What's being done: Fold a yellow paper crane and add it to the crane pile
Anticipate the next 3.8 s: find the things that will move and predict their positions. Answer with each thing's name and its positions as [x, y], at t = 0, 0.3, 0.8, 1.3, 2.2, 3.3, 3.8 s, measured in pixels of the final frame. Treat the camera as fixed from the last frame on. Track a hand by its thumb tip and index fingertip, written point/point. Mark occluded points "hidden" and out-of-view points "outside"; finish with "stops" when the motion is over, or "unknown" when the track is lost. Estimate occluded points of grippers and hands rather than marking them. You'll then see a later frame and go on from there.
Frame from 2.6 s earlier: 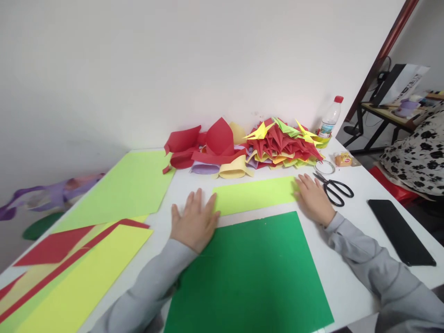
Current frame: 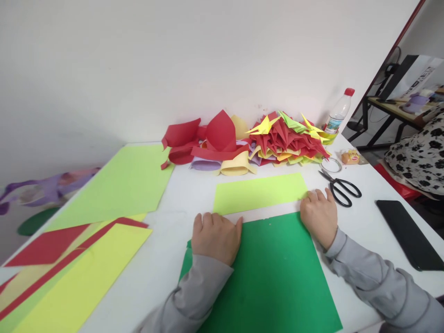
yellow-green paper sheet: [260, 193] [260, 193] [253, 188] [253, 196] [260, 198] [260, 200] [259, 203]
left hand: [242, 219]/[221, 223] [241, 218]/[223, 224] [263, 220]/[257, 203] [254, 211]/[257, 207] [262, 215]/[265, 215] [255, 217]/[261, 213] [254, 221]/[264, 218]
right hand: [306, 201]/[305, 207] [308, 201]/[306, 206] [273, 215]/[270, 202] [276, 210]/[271, 204] [268, 212]/[269, 215] [274, 213]/[270, 214] [272, 216]/[265, 215]

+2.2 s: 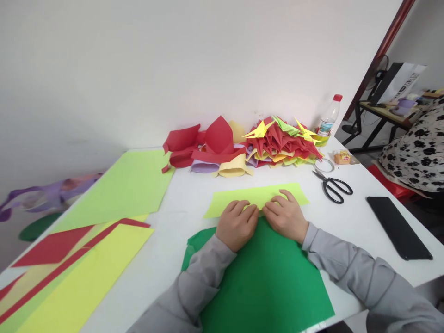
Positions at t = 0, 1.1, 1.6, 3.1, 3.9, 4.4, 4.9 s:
yellow-green paper sheet: [257, 197] [256, 198] [255, 201] [236, 195] [254, 202] [258, 190] [258, 198]
left hand: [258, 212]/[261, 213] [252, 214]/[257, 210] [251, 218]/[260, 215] [228, 205]/[235, 204] [257, 218]/[265, 216] [224, 204]/[232, 201] [252, 214]/[256, 208]
right hand: [264, 210]/[265, 213] [269, 210]/[266, 211] [268, 213]/[261, 212] [297, 186]/[292, 186] [267, 214]/[263, 216] [286, 197]/[279, 196] [272, 208]/[266, 207]

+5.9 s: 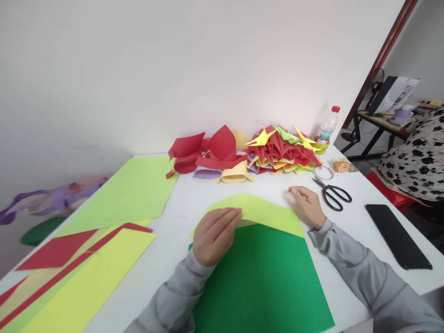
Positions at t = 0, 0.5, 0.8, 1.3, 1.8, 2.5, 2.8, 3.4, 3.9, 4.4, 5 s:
yellow-green paper sheet: [251, 209] [264, 211] [273, 232] [271, 257] [263, 262] [279, 263] [282, 261] [267, 263] [269, 266] [274, 267] [274, 267]
left hand: [235, 222]/[245, 215] [237, 220]/[247, 218] [253, 222]/[251, 204] [258, 225]/[255, 205] [256, 225]/[259, 208] [255, 222]/[259, 207] [256, 223]/[260, 207] [264, 235]/[263, 209] [262, 227]/[266, 221] [268, 234]/[268, 225] [268, 236]/[267, 225]
right hand: [292, 190]/[288, 191] [284, 207]/[282, 215] [275, 223]/[280, 227] [266, 244]/[289, 252] [261, 281]/[277, 267] [269, 244]/[283, 252] [272, 237]/[281, 252] [260, 246]/[277, 255] [264, 226]/[275, 240] [264, 229]/[275, 244] [265, 228]/[275, 245]

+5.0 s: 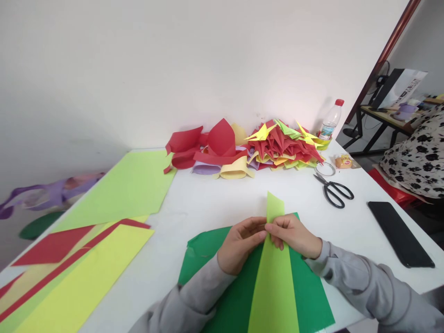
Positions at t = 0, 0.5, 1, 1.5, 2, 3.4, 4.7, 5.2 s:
yellow-green paper sheet: [274, 265] [273, 266] [264, 256] [268, 247] [270, 251] [275, 248] [270, 249] [271, 249]
left hand: [267, 234]/[267, 222] [267, 231]/[264, 230] [249, 221]/[242, 223] [229, 211]/[224, 215] [227, 223]/[224, 225] [273, 225]/[273, 210] [263, 223]/[269, 207] [262, 221]/[266, 206]
right hand: [265, 226]/[275, 242] [265, 225]/[275, 242] [279, 209]/[286, 223] [293, 197]/[296, 204] [295, 206]/[293, 210] [286, 201]/[277, 196] [277, 222]/[270, 219] [278, 221]/[268, 218]

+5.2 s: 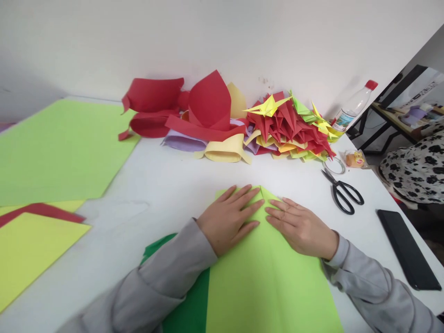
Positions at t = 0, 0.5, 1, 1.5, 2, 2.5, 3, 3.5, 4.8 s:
yellow-green paper sheet: [268, 261] [268, 262] [267, 263] [267, 263] [268, 265] [269, 265] [270, 267] [268, 271] [268, 273]
left hand: [257, 222]/[264, 202] [255, 221]/[263, 210] [254, 223]/[264, 219] [254, 223]/[266, 220] [252, 214]/[253, 199] [244, 199]/[224, 194] [248, 199]/[229, 179] [239, 228]/[268, 207] [248, 231]/[264, 224]

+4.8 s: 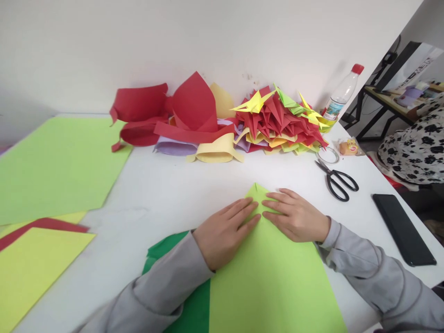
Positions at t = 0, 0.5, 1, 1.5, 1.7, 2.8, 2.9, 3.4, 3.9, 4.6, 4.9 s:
left hand: [245, 226]/[260, 218] [241, 229]/[262, 221] [249, 229]/[264, 219] [252, 233]/[263, 221] stops

